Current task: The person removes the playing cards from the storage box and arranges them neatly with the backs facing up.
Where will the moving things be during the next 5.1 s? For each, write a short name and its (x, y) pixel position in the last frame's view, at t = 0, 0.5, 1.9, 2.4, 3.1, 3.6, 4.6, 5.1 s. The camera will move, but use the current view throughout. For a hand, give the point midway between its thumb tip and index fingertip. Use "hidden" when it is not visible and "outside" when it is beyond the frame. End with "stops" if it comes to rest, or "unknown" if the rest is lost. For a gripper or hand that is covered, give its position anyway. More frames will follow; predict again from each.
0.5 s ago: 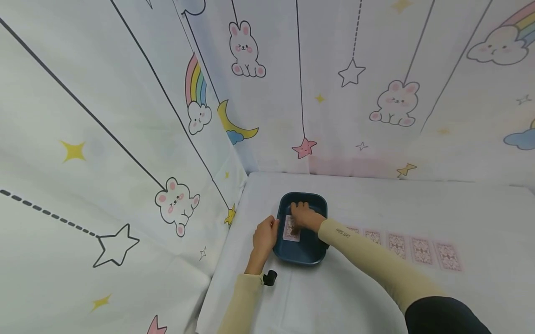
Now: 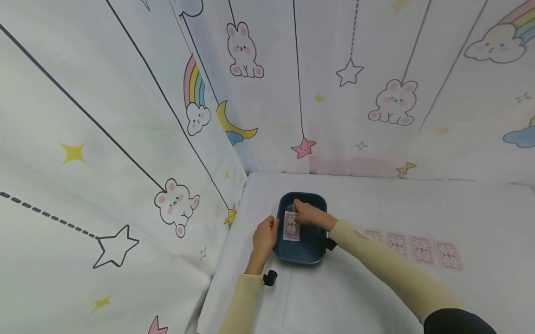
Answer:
pink-backed playing card: (292, 225) (314, 222) (427, 249) (472, 265) stops
right hand: (297, 215) (319, 214) (434, 240) (477, 254) (479, 256) (477, 261) (394, 217) (333, 204)

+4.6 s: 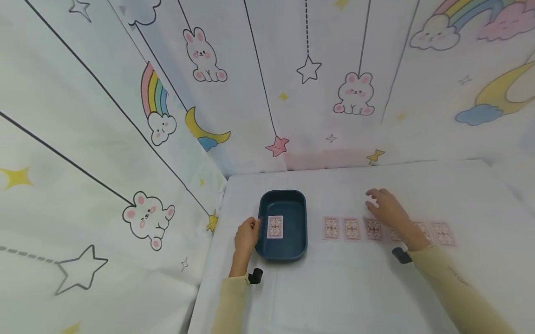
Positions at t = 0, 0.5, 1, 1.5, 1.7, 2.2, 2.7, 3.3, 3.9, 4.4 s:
pink-backed playing card: (275, 226) (275, 226) (275, 226) (275, 226) (275, 227) (275, 227) (277, 224) (315, 218) (372, 228) (421, 235)
right hand: (369, 200) (312, 196) (278, 209) (272, 222) (272, 223) (274, 219) (279, 215) (318, 211) (374, 218) (426, 225)

